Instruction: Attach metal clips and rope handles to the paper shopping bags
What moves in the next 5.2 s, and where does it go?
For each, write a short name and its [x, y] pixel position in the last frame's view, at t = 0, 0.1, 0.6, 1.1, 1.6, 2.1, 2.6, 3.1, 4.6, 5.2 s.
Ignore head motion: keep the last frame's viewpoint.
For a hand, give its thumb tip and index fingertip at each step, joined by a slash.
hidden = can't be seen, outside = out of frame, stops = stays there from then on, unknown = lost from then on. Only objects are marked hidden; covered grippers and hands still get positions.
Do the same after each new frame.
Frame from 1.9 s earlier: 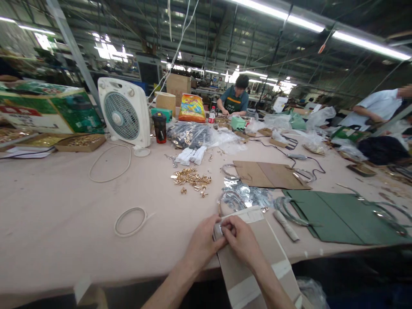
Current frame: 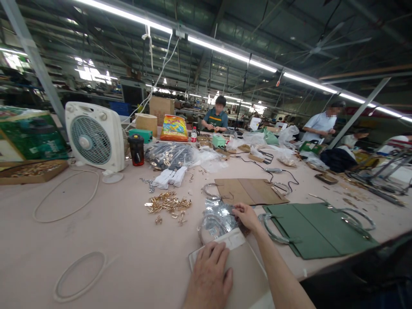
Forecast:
beige bag panel with white strips: [239, 283] [240, 284] [238, 282] [239, 304] [239, 306] [237, 307] [236, 306] [236, 306] [239, 298] [240, 294]
small slotted silver plate: hidden hidden hidden [239, 231] [227, 241] [218, 250] [218, 251] [218, 255] [220, 252] hidden
left hand: [230, 271]/[232, 252] [230, 270]/[232, 251] [230, 271]/[230, 248] [227, 272]/[223, 249] [226, 268]/[221, 244] [225, 269]/[221, 245] [215, 253]/[219, 246] [214, 255]/[221, 246] [215, 258]/[221, 246] [239, 247]/[234, 239]
right hand: [232, 210]/[233, 210] [233, 209]/[233, 210] [237, 207]/[237, 208] [242, 231]/[237, 225] [228, 243]/[227, 245] [222, 247]/[219, 252] [222, 247]/[219, 249] [221, 250]/[221, 251] [249, 220]/[248, 220] [251, 216]/[250, 217]

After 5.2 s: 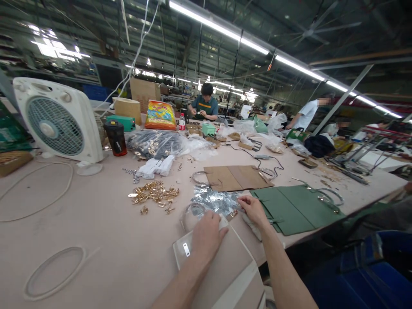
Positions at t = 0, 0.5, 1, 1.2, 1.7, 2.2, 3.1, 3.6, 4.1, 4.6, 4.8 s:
small slotted silver plate: hidden hidden [240, 198] [234, 206] [228, 217] [224, 223] [222, 223] [221, 223] [221, 223] [223, 224] [223, 226]
left hand: [226, 230]/[220, 222] [224, 230]/[221, 224] [227, 230]/[222, 226] [227, 230]/[223, 228] [228, 233]/[222, 225] [228, 233]/[221, 225] [228, 233]/[221, 225] [228, 233]/[220, 224] [228, 230]/[220, 223] [224, 235]/[225, 232] [225, 236]/[224, 235]
right hand: [238, 200]/[237, 201] [237, 199]/[237, 201] [239, 196]/[239, 198] [233, 205]/[233, 204] [229, 217]/[228, 220] [226, 222]/[225, 224] [225, 222]/[225, 226] [222, 222]/[222, 226] [222, 223]/[221, 223] [225, 226]/[223, 226] [236, 219]/[234, 216]

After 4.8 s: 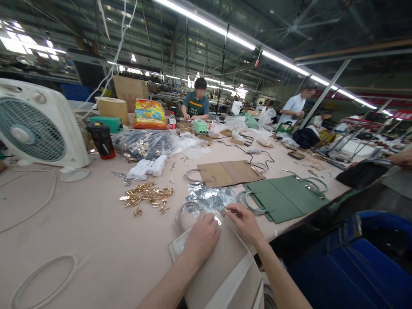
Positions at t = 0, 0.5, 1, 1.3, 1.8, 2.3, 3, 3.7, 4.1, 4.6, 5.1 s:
tape-wrapped metal rod tool: [248, 216] [251, 207] [232, 214] [231, 217] [226, 217] [215, 215] [214, 207] [218, 211] [217, 213] [218, 216] [248, 226]
left hand: [219, 230]/[219, 228] [221, 231]/[220, 227] [220, 234]/[221, 224] [219, 234]/[220, 225] [219, 236]/[219, 228] [220, 234]/[215, 216] [223, 237]/[215, 216] [224, 236]/[215, 217] [224, 236]/[215, 217] [225, 236]/[216, 217] [210, 233]/[210, 210]
right hand: [230, 212]/[228, 210] [246, 208]/[245, 206] [240, 200]/[237, 202] [243, 203]/[238, 213] [238, 205]/[233, 216] [216, 198]/[215, 210] [212, 188]/[213, 200] [223, 193]/[222, 206] [223, 193]/[223, 206] [221, 196]/[222, 210] [263, 211]/[259, 222]

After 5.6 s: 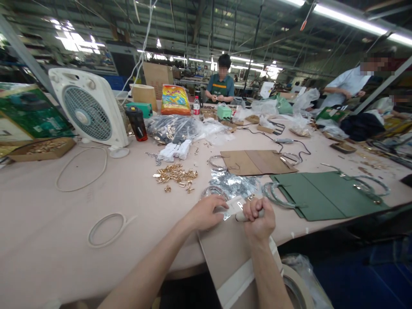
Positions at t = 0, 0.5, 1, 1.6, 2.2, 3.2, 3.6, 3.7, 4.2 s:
tape-wrapped metal rod tool: [250, 215] [243, 216] [241, 217] [234, 212] [233, 203] [236, 207] [236, 206] [230, 209] [233, 211]
left hand: [224, 217]/[232, 210] [226, 222]/[232, 216] [225, 221]/[230, 214] [225, 221]/[230, 215] [230, 226]/[229, 206] [231, 232]/[229, 208] stops
right hand: [266, 198]/[259, 211] [257, 199]/[251, 212] [258, 205]/[251, 216] [236, 195]/[232, 208] [239, 182]/[236, 194] [243, 190]/[239, 203] [242, 192]/[238, 206] stops

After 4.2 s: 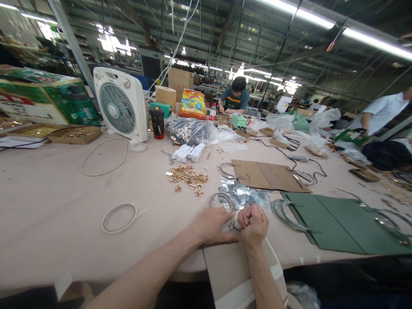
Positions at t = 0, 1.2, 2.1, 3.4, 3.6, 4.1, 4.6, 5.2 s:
tape-wrapped metal rod tool: [245, 222] [238, 229] [235, 219] [247, 224] [253, 228] [258, 230] [247, 224] [242, 222]
left hand: [239, 243]/[237, 220] [230, 231]/[236, 224] [236, 241]/[234, 224] [239, 247]/[235, 221] [235, 238]/[237, 216] [235, 228]/[231, 222] [234, 226]/[231, 222] [235, 222]/[234, 222]
right hand: [255, 205]/[251, 220] [242, 217]/[237, 230] [234, 201]/[233, 216] [252, 215]/[249, 232] [268, 215]/[262, 231] [274, 214]/[268, 228] [257, 208]/[252, 222] [248, 207]/[245, 222]

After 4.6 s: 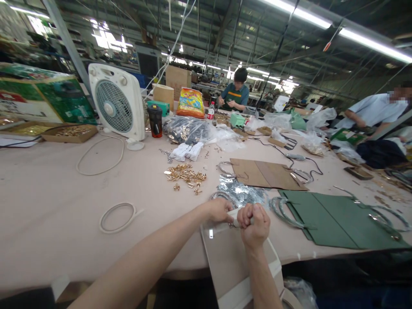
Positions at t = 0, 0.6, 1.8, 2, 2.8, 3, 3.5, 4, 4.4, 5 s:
tape-wrapped metal rod tool: [245, 221] [241, 219] [250, 229] [246, 242] stops
left hand: [232, 224]/[229, 220] [233, 220]/[232, 220] [234, 219]/[232, 218] [234, 219]/[235, 213] [212, 238]/[214, 225] [212, 243]/[214, 227] [210, 239]/[210, 233] [208, 235]/[208, 233] [207, 235]/[208, 235] [211, 234]/[208, 235]
right hand: [255, 205]/[250, 219] [246, 205]/[244, 219] [260, 211]/[255, 225] [260, 219]/[254, 233] stops

